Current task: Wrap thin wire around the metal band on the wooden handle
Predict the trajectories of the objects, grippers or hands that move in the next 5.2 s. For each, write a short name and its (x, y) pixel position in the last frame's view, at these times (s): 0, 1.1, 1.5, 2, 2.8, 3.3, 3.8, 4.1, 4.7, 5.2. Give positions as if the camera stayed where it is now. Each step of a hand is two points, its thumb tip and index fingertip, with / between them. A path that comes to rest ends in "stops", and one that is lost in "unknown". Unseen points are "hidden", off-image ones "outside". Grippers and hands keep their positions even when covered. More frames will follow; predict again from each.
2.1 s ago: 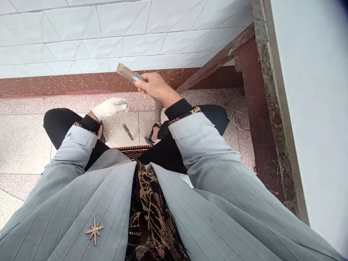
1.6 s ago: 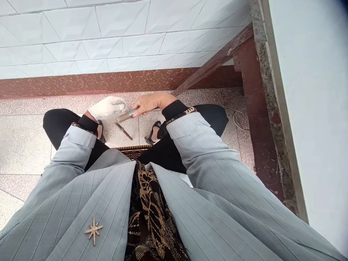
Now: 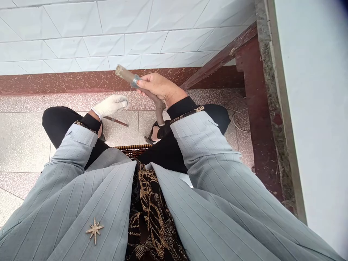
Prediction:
wooden handle with metal band: (135, 82) (140, 96) (137, 84) (134, 114) (138, 82) (133, 110) (141, 76) (136, 95) (130, 106) (134, 91)
thin wire: (130, 94) (127, 102) (132, 101) (128, 108) (130, 97) (126, 104) (132, 97) (128, 102) (124, 101) (130, 101)
left hand: (127, 104)/(127, 109) (129, 103)/(126, 107) (131, 108)/(128, 113) (126, 108)/(123, 111) (128, 105)/(126, 110) (124, 101)/(123, 105) (128, 107)/(127, 111) (124, 105)/(124, 109) (122, 100)/(121, 102) (127, 108)/(125, 112)
right hand: (131, 82)/(139, 91) (137, 100)/(139, 102) (132, 89)/(140, 92) (136, 118)/(143, 116) (136, 88)/(142, 91) (133, 115)/(138, 114) (138, 80)/(142, 84) (135, 100)/(141, 101) (129, 109)/(134, 110) (132, 95)/(137, 95)

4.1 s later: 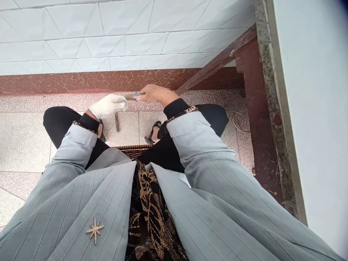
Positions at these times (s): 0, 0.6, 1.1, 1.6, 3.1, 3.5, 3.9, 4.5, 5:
wooden handle with metal band: (136, 96) (130, 107) (134, 91) (132, 115) (130, 108) (141, 77) (133, 109) (140, 75) (136, 89)
thin wire: (128, 102) (124, 101) (130, 102) (127, 109) (126, 103) (132, 97) (127, 105) (131, 88) (131, 100)
left hand: (124, 106)/(124, 110) (122, 100)/(121, 103) (127, 109)/(125, 113) (125, 109)/(124, 111) (125, 104)/(124, 107) (129, 107)/(128, 112) (124, 105)/(124, 110) (126, 101)/(125, 106) (128, 106)/(127, 111)
right hand: (135, 101)/(141, 101) (130, 110)/(134, 111) (132, 96)/(137, 96) (134, 120)/(136, 118) (131, 112)/(135, 112) (140, 80)/(144, 85) (136, 112)/(140, 113) (135, 84)/(138, 90) (135, 95)/(139, 95)

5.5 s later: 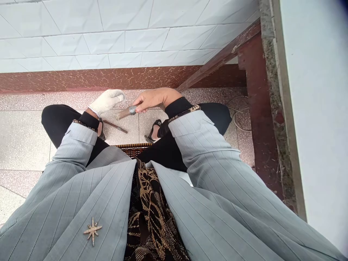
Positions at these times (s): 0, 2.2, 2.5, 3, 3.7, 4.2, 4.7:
wooden handle with metal band: (133, 110) hidden (139, 75) (134, 97) (143, 69) (134, 98) (138, 92)
thin wire: (126, 101) (127, 104) (129, 86) (130, 103) (133, 91) (130, 103) (127, 99)
small stick wound with copper wire: (115, 126) (119, 127) (118, 127) (119, 128) (119, 128) (123, 129) (123, 129)
left hand: (123, 98)/(123, 102) (124, 100)/(123, 104) (127, 98)/(126, 103) (128, 105)/(127, 110) (133, 103)/(129, 110) (129, 108)/(126, 111) (128, 100)/(127, 105)

